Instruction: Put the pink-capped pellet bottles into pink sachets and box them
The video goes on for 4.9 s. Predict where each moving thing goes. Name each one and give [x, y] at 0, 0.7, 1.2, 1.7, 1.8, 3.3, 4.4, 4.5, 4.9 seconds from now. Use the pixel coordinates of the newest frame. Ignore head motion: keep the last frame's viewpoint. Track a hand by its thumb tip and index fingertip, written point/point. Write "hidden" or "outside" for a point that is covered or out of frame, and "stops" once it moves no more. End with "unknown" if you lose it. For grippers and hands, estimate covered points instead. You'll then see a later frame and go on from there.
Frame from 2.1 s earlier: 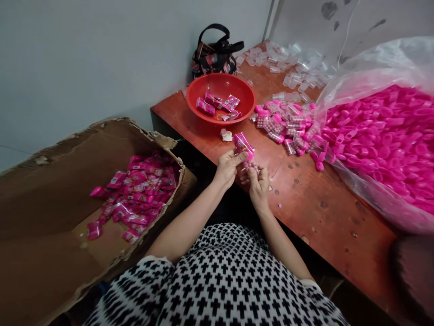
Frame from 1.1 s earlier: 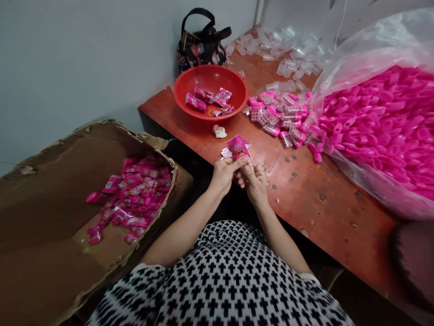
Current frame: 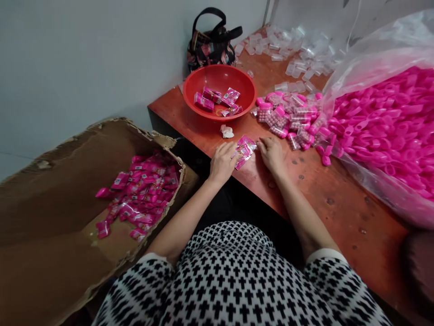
pink printed sachet: [245, 149] [251, 154] [244, 160] [232, 159] [232, 157] [239, 156] [239, 153] [242, 161] [113, 179]
pink-capped pellet bottle: [279, 131] [279, 131] [279, 131] [279, 131] [279, 131] [250, 169] [246, 170] [246, 168] [114, 179]
left hand: [241, 156]/[239, 146] [256, 155]/[253, 160] [243, 165]/[238, 169] [230, 159]/[228, 161] [231, 158]/[228, 161] [241, 153]/[240, 160] [250, 163]/[248, 167] [253, 169]/[251, 172] [184, 153]/[192, 147]
right hand: [258, 143]/[256, 143] [260, 159]/[261, 159] [261, 150]/[261, 153] [265, 146]/[262, 148] [271, 142]/[269, 144] [247, 174]/[248, 173] [252, 176]/[254, 171] [252, 173]/[256, 172] [253, 169]/[254, 173]

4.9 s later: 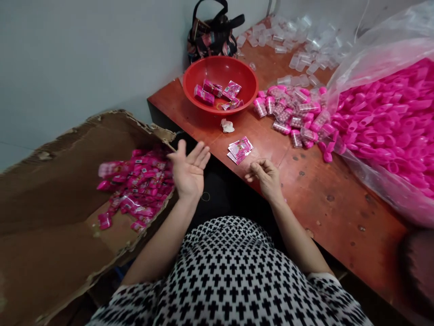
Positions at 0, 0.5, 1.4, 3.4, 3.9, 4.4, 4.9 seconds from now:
pink printed sachet: [241, 149] [242, 149] [248, 144] [230, 153] [232, 156] [231, 153] [234, 154]
pink-capped pellet bottle: hidden hidden hidden hidden [278, 144] [242, 171] [247, 168]
left hand: [182, 145]/[191, 140] [240, 149]/[243, 146] [243, 149]/[244, 140] [227, 153]/[227, 155] [230, 154]/[230, 155] [229, 149]/[231, 155] [234, 150]/[233, 155]
right hand: [252, 163]/[253, 167] [253, 155]/[253, 160] [249, 144]/[255, 139] unknown

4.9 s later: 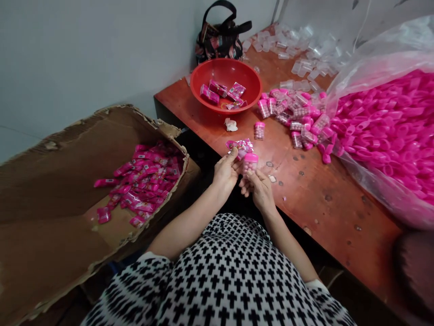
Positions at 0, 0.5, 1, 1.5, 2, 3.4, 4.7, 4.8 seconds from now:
pink printed sachet: [238, 150] [240, 150] [243, 148] [247, 145] [241, 149] hidden hidden hidden
pink-capped pellet bottle: [259, 130] [259, 130] [259, 130] [259, 130] [259, 130] [259, 130] [248, 164] [247, 163]
left hand: [238, 146]/[237, 151] [239, 145]/[238, 152] [246, 147]/[243, 153] [254, 156]/[251, 162] [250, 159]/[248, 164] unknown
right hand: [248, 170]/[245, 176] [249, 171]/[246, 177] [246, 171]/[244, 177] [247, 172]/[244, 177] [252, 171]/[249, 169] [248, 150]/[252, 143] [249, 167]/[245, 174] [249, 168]/[245, 174]

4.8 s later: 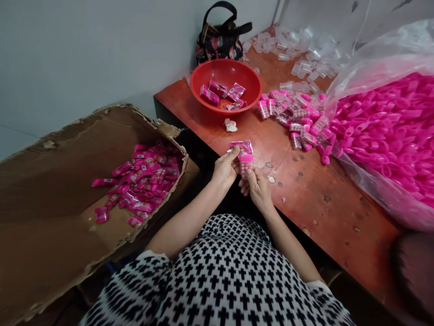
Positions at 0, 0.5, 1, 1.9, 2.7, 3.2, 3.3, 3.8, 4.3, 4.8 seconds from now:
pink printed sachet: [239, 150] [245, 145] [246, 146] [220, 146] hidden hidden hidden hidden hidden hidden
pink-capped pellet bottle: [246, 164] [248, 160] [249, 163] [226, 149] hidden hidden hidden hidden hidden hidden
pink printed sachet: hidden hidden hidden [244, 147] [244, 148] [251, 156] [252, 158] [248, 157] [241, 157] [230, 154]
pink-capped pellet bottle: [296, 140] [296, 140] [296, 140] [296, 140] [296, 140] [296, 140] [296, 140] [291, 141] [278, 147] [273, 142]
left hand: [240, 145]/[239, 151] [249, 151]/[247, 158] [252, 154]/[249, 162] [223, 154]/[227, 159] [242, 148]/[244, 145] [250, 160]/[247, 162] [253, 162]/[249, 163] [248, 158]/[244, 160] [241, 153]/[237, 159] [230, 150]/[228, 154]
right hand: [248, 169]/[245, 175] [249, 167]/[245, 172] [251, 165]/[246, 172] [244, 161]/[245, 162] [254, 149]/[256, 148] [249, 156]/[251, 147] [255, 156]/[256, 150] [303, 144]/[307, 136] [296, 144]/[297, 146] [271, 144]/[279, 144]

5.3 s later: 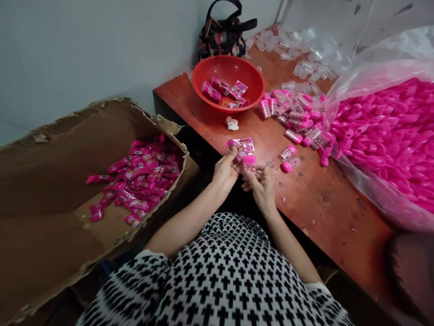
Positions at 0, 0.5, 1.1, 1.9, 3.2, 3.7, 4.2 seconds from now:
pink printed sachet: [238, 150] [247, 146] [253, 146] [241, 147] hidden hidden hidden
left hand: [237, 146]/[236, 150] [253, 150]/[248, 152] [260, 156]/[255, 161] [250, 154]/[250, 159] [239, 149]/[240, 143] [236, 124]/[234, 122] [244, 153]/[247, 151]
right hand: [248, 171]/[252, 169] [252, 169]/[255, 168] [253, 168]/[257, 167] [253, 172]/[254, 169] [254, 156]/[252, 148] [258, 158]/[257, 153] unknown

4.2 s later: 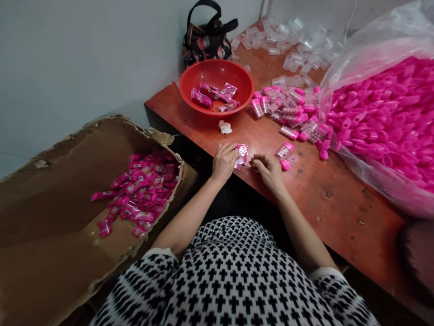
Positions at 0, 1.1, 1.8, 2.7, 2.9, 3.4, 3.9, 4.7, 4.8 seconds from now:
pink printed sachet: [241, 154] [246, 167] [247, 159] [252, 154] [255, 153] [247, 155] [160, 154] hidden hidden
pink-capped pellet bottle: [288, 163] [289, 164] [263, 177] [259, 173] [258, 173] [253, 171] [167, 155] hidden hidden
pink printed sachet: hidden [240, 152] [240, 152] [240, 152] [240, 152] [240, 152] [240, 152] [245, 152] [249, 152]
left hand: [240, 155]/[242, 152] [248, 164]/[245, 166] [245, 155]/[245, 158] [261, 162]/[256, 167] [260, 162]/[255, 172] [255, 162]/[254, 168] [176, 161]/[201, 151] [244, 153]/[247, 152] [247, 155]/[247, 150]

